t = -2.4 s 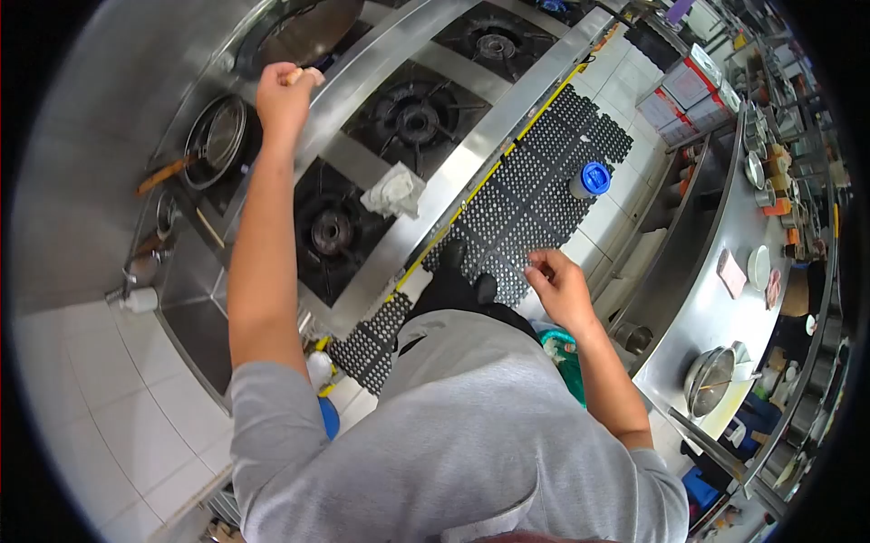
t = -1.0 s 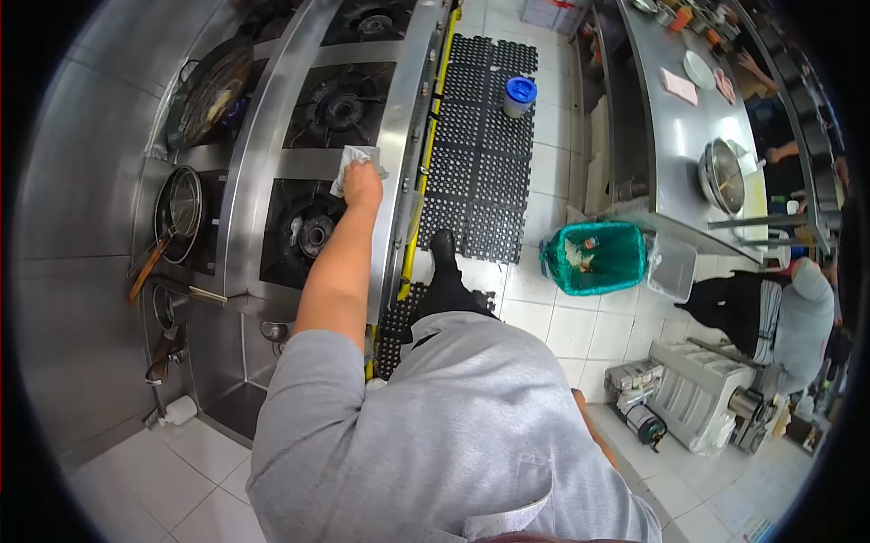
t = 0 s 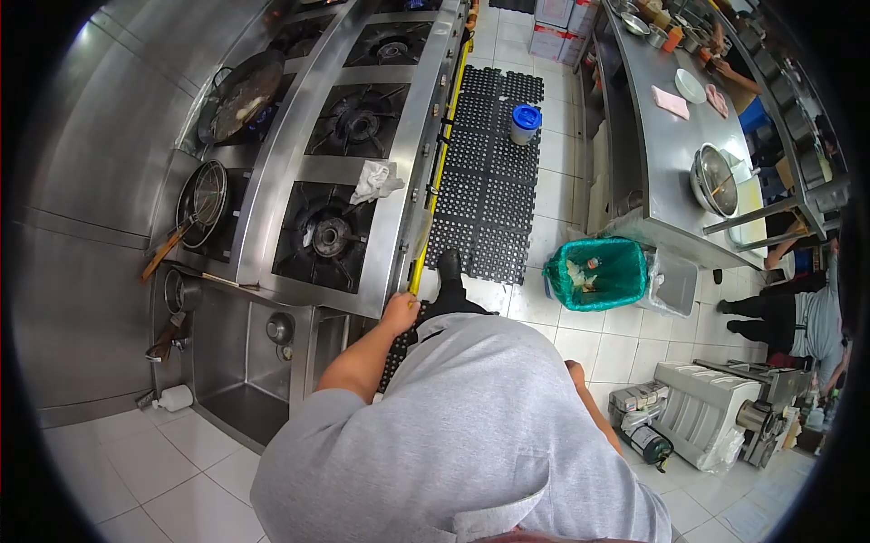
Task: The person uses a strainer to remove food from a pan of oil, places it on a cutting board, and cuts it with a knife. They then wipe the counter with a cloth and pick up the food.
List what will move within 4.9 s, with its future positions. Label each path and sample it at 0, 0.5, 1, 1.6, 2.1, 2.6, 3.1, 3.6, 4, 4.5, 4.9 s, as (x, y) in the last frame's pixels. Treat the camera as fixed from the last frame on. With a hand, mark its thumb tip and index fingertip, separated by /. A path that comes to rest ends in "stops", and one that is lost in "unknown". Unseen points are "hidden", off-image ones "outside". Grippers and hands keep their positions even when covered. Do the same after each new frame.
wire strainer with wooden handle: (201, 206) (201, 206) (201, 206) (201, 206) (201, 206) (201, 206) (201, 206) (200, 205) (151, 202) (230, 67) (243, 82)
left hand: (420, 304)/(416, 302) (435, 292)/(432, 290) (432, 290)/(428, 286) (421, 294)/(417, 293) (409, 313)/(405, 317) (319, 366)/(320, 377) (241, 414)/(246, 412) (241, 425)/(246, 424) (220, 389)/(223, 388) (228, 360)/(233, 359) (229, 365)/(233, 364)
right hand: (556, 364)/(558, 365) (558, 346)/(559, 347) (543, 380)/(544, 381) (547, 346)/(550, 347) (526, 353)/(531, 358) (378, 279)/(390, 291) (141, 297)/(147, 299) (141, 265)/(144, 273) (140, 298)/(145, 304) (224, 118)/(235, 123) (224, 104)/(233, 111)

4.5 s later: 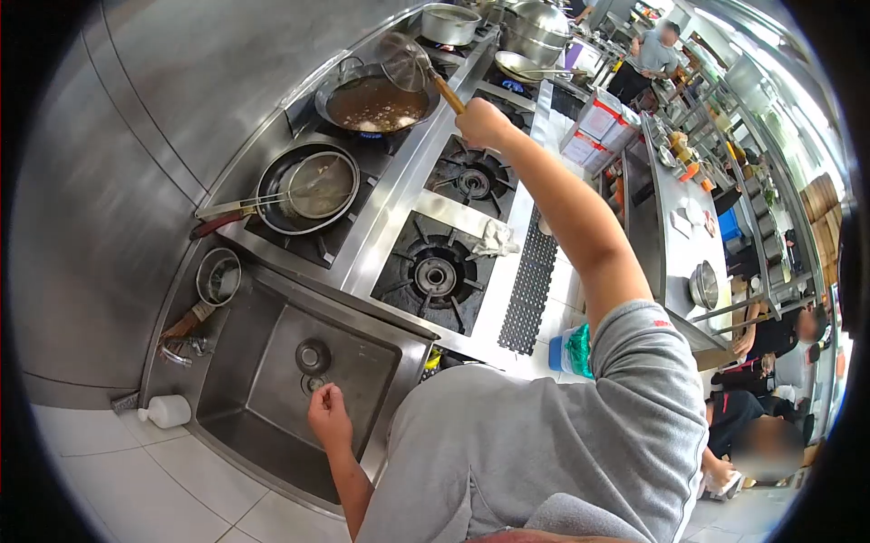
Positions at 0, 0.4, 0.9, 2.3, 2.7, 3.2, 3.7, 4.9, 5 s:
wire strainer with wooden handle: (408, 64) (410, 87) (395, 101) (381, 78) (388, 84) (393, 85) (367, 92) (389, 92) (395, 97)
right hand: (465, 122)/(470, 135) (459, 108)/(466, 120) (441, 114)/(445, 119) (423, 140)/(421, 146) (425, 142)/(423, 147) (429, 143)/(426, 148) (423, 174)/(418, 179) (430, 143)/(430, 150) (435, 136)/(438, 143)

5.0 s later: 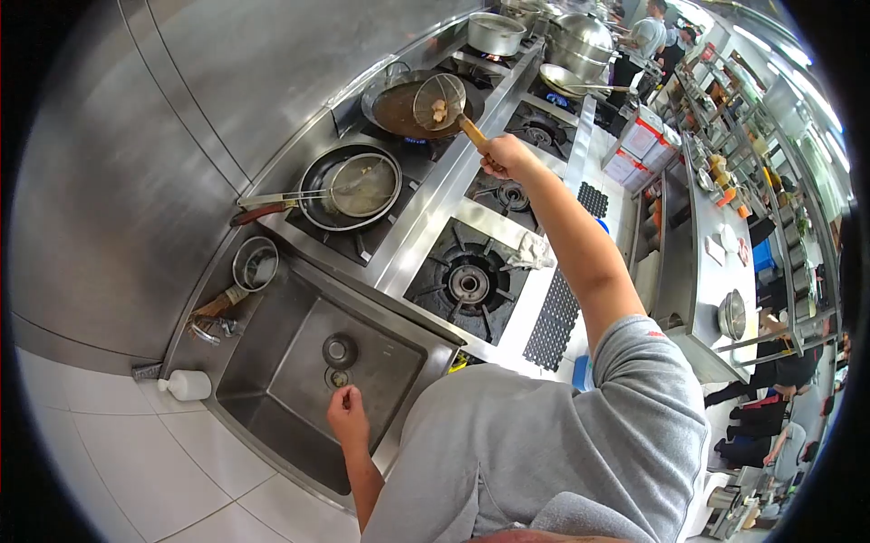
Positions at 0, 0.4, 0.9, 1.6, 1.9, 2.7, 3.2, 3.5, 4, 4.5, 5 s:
crumpled white cloth: (531, 252) (531, 252) (531, 252) (531, 252) (531, 252) (561, 256) (547, 248) (537, 255) stops
left hand: (354, 389)/(353, 389) (351, 387)/(350, 387) (356, 385)/(354, 386) (379, 380)/(376, 377) (422, 361)/(420, 357) (561, 266)/(563, 251) (551, 261)/(547, 258) (541, 282)/(542, 259) (582, 321)/(577, 315) (529, 354)/(523, 352) (509, 415)/(514, 417)
right hand: (477, 146)/(480, 154) (491, 135)/(493, 140) (515, 127)/(516, 130) (549, 286)/(550, 288) (564, 382)/(566, 385) (626, 400)/(626, 398) (632, 439)/(628, 448) (620, 400)/(617, 401) (610, 399)/(608, 404) (590, 225)/(578, 232) (507, 99)/(513, 100)

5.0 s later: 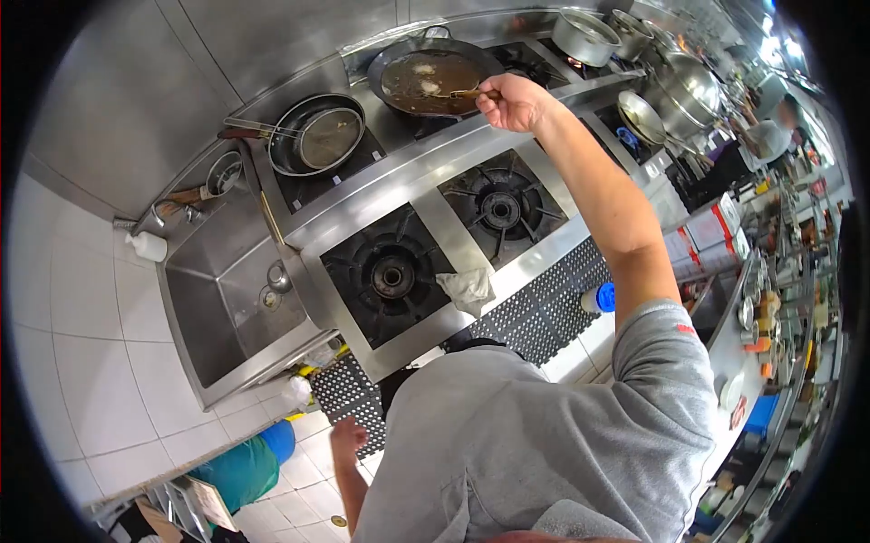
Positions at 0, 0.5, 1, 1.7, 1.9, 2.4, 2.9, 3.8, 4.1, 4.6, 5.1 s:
wire strainer with wooden handle: (446, 87) (433, 63) (429, 55) (446, 46) (463, 52) (466, 66) (444, 67) (453, 36) (446, 10) (450, 20) (405, 57)
left hand: (349, 418)/(355, 422) (410, 423)/(406, 422) (371, 410)/(374, 411) (391, 429)/(394, 430) (393, 428)/(396, 430) (395, 426)/(400, 430) (397, 427)/(402, 430) (402, 425)/(400, 424) (395, 423)/(402, 427) (400, 425)/(396, 425) (397, 430)/(397, 429)
right hand: (479, 89)/(482, 92) (509, 93)/(503, 103) (519, 115)/(516, 103) (539, 119)/(538, 103) (547, 117)/(547, 102) (547, 120)/(542, 112) (539, 117)/(529, 117) (547, 131)/(539, 131) (546, 121)/(539, 120) (535, 123)/(528, 124) (493, 141)/(479, 136)

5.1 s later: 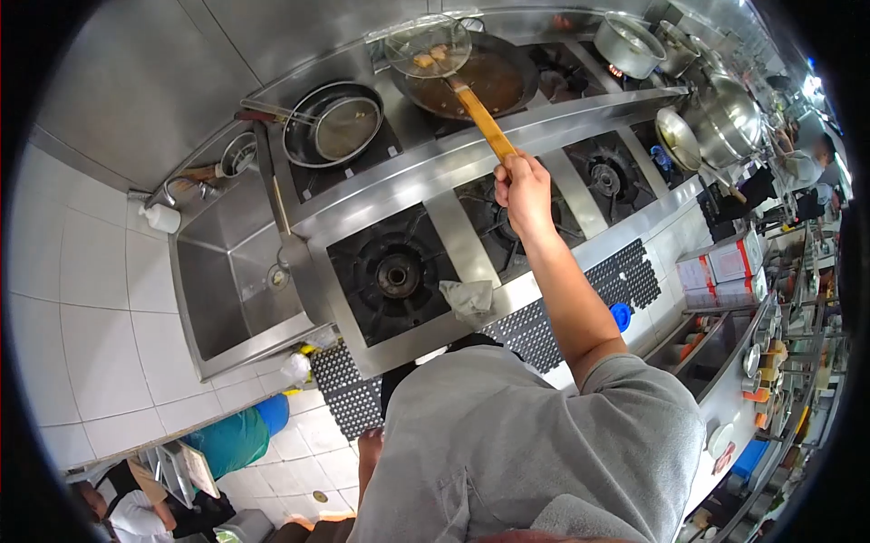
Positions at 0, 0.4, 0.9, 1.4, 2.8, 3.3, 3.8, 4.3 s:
wire strainer with wooden handle: (430, 50) (339, 124) (334, 134) stops
left hand: (382, 426)/(383, 425) (342, 432)/(344, 431) (298, 408)/(299, 410) (322, 383)/(313, 382) (343, 130)/(344, 125) (331, 146)/(339, 135) (338, 148)/(343, 141) (321, 145)/(326, 136)
right hand: (509, 159)/(495, 151) (367, 216)/(356, 219) (345, 393)/(353, 379) (450, 448)/(456, 453) (359, 458)/(368, 460) (351, 458)/(361, 459) (351, 452)/(363, 454) (361, 419)/(375, 417)

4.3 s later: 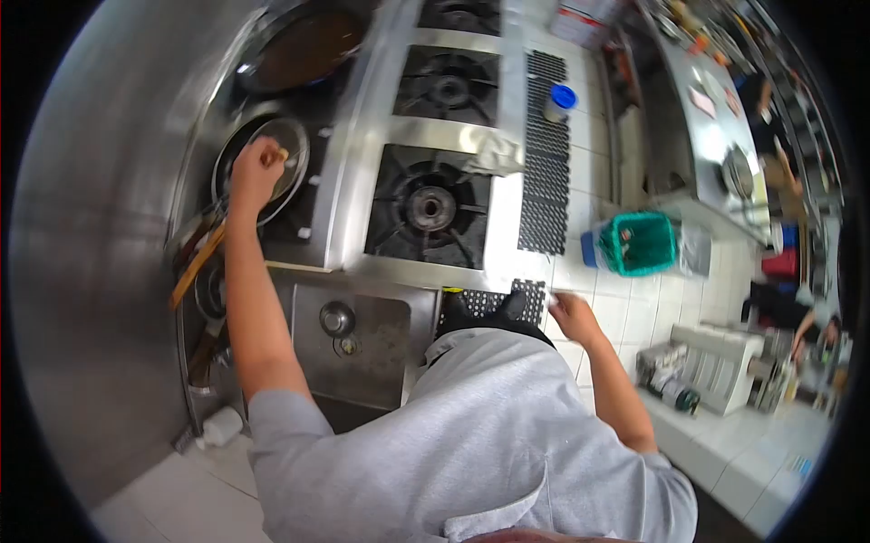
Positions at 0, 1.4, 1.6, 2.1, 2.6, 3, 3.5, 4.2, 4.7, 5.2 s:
fried food piece: hidden (739, 299) (752, 282) (776, 262) (811, 313) (828, 319) (769, 205) (759, 186) stops
fried food piece: hidden (753, 395) (773, 397) (787, 306) (772, 323) (782, 312) (787, 289) (769, 212) (760, 191) (760, 191)
left hand: (281, 162)/(277, 151) (754, 311)/(756, 298) (766, 293)/(769, 281) (786, 270)/(789, 261) (821, 313)/(826, 304) (837, 305)/(838, 303) (779, 210)/(775, 205) (768, 218)/(765, 208) (769, 217)/(766, 208) (767, 211)/(764, 208)
right hand: (550, 308)/(552, 297) (804, 371)/(809, 363) (820, 362)/(823, 352) (813, 311)/(813, 311) (787, 325)/(785, 325) (795, 313)/(793, 313) (794, 289)/(791, 290) (783, 213)/(780, 214) (778, 201)/(775, 202) (755, 119)/(749, 111)

